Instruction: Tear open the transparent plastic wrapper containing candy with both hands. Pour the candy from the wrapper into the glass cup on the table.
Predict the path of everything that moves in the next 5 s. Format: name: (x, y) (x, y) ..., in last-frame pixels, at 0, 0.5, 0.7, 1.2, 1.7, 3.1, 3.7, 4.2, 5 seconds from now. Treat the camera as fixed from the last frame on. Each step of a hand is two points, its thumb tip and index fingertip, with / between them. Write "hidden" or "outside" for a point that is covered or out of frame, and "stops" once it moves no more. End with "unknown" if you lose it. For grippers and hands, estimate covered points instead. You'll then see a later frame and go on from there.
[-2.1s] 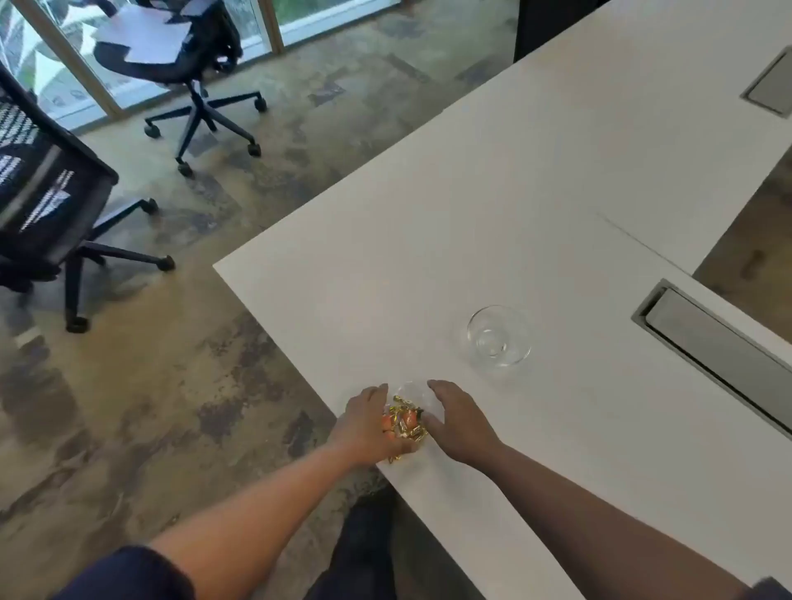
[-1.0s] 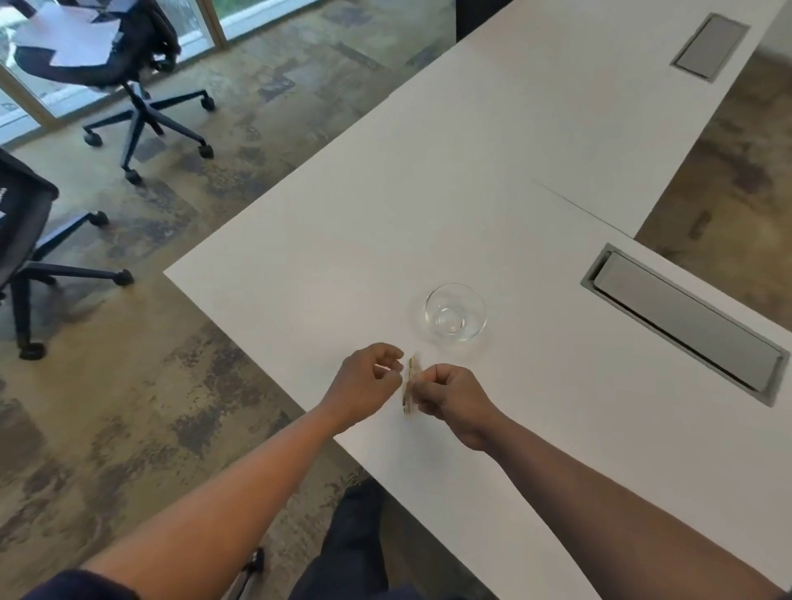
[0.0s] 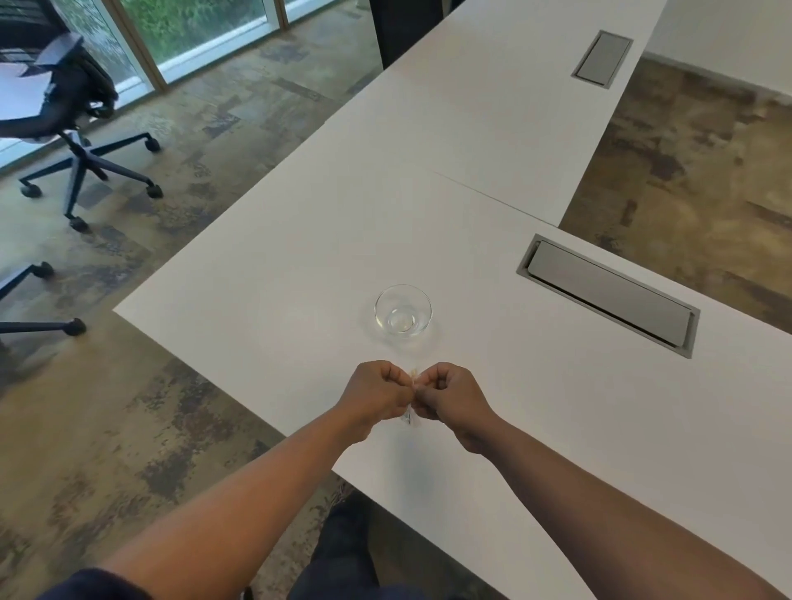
transparent plastic wrapper: (411, 398) (411, 396) (414, 388) (410, 402) (412, 380) (414, 373) (409, 390) (415, 389) (436, 385)
gold and orange candies: hidden hidden hidden (409, 411) hidden hidden (408, 386) (416, 390) (434, 386)
left hand: (410, 400)/(406, 392) (406, 399)/(405, 397) (409, 405)/(406, 403) (402, 395)/(407, 400) (403, 400)/(398, 404) (401, 374)/(396, 385) (391, 372)/(393, 369) (408, 373)/(404, 372) (432, 354)/(448, 357)
right hand: (417, 392)/(419, 392) (419, 390)/(421, 388) (423, 388)/(422, 385) (403, 381)/(420, 398) (418, 395)/(416, 400) (418, 383)/(421, 391) (426, 390)/(443, 401) (428, 381)/(430, 387) (471, 342)/(439, 360)

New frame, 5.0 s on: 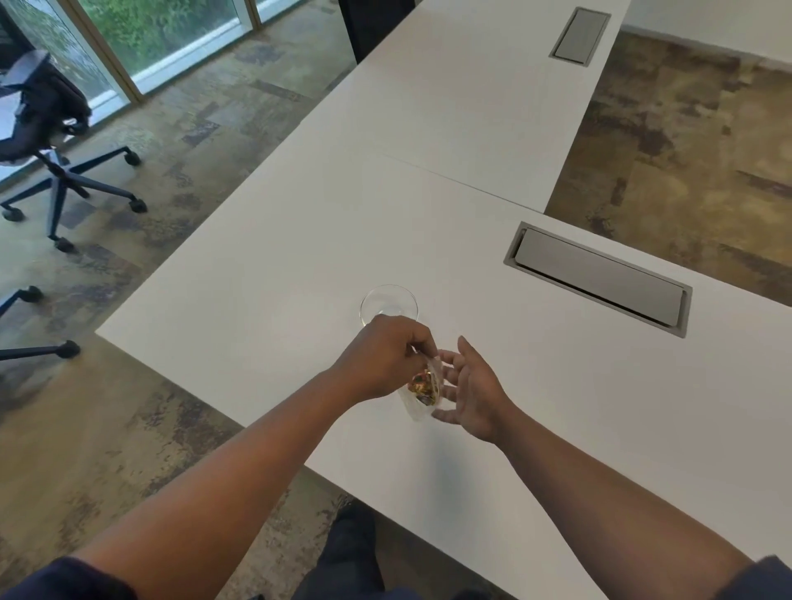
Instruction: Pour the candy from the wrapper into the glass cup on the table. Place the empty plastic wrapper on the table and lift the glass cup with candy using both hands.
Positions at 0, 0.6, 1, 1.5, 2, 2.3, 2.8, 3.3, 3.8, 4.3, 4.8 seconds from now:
transparent plastic wrapper: (422, 387) (424, 357) (444, 316) (399, 297) (415, 278) (383, 344) (338, 388) (353, 391) stops
gold and orange candies: (423, 387) (437, 360) (458, 326) (387, 316) (387, 315) (387, 315) (387, 315) (387, 315) (387, 315) (387, 315) (492, 320)
clear glass cup: (389, 307) (389, 307) (388, 311) (388, 312) (388, 310) (388, 311) (388, 311) (388, 311) (388, 311) (390, 312) (497, 316)
left hand: (414, 357)/(431, 358) (413, 331)/(424, 326) (370, 322)/(366, 309) (372, 319)/(367, 310) (368, 312)/(367, 305) (378, 332)/(356, 324) (331, 392)/(305, 378) (333, 353)/(310, 348) (354, 293)/(364, 287) (363, 295)/(379, 288) (475, 285)/(490, 281)
right hand: (456, 340)/(426, 361) (449, 338)/(419, 346) (469, 312)/(452, 308) (416, 271)/(412, 292) (445, 271)/(430, 273) (413, 331)/(397, 340) (360, 392)/(371, 376) (377, 392)/(370, 376) (423, 295)/(417, 288) (412, 293)/(404, 286) (532, 299)/(521, 290)

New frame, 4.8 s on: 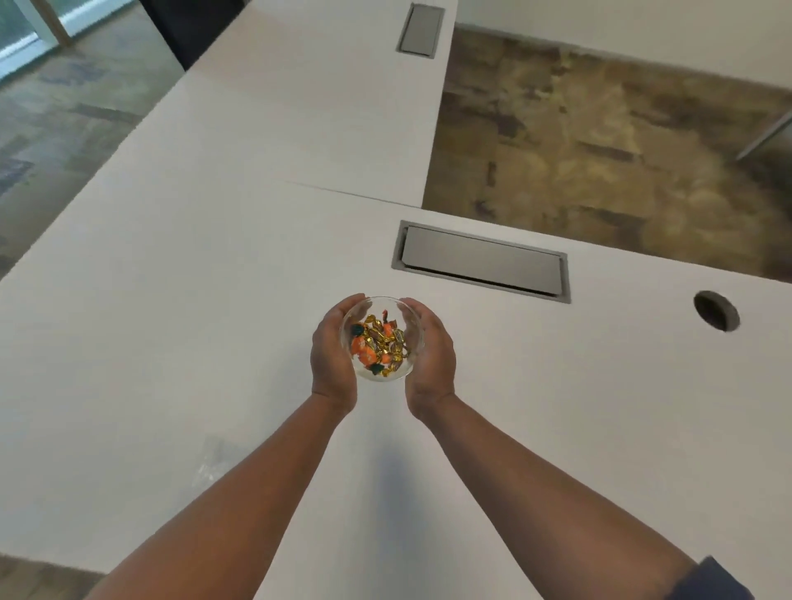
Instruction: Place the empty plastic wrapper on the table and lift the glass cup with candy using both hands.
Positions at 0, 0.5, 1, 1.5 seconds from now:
gold and orange candies: (377, 344) (495, 384) (482, 384) (481, 385)
clear glass cup: (382, 338) (497, 379) (485, 381) (483, 381)
left hand: (346, 310)/(366, 298) (474, 346)/(495, 342) (461, 352)/(480, 347) (458, 351)/(477, 346)
right hand: (414, 310)/(402, 301) (529, 361)/(519, 350) (514, 366)/(508, 354) (517, 367)/(507, 357)

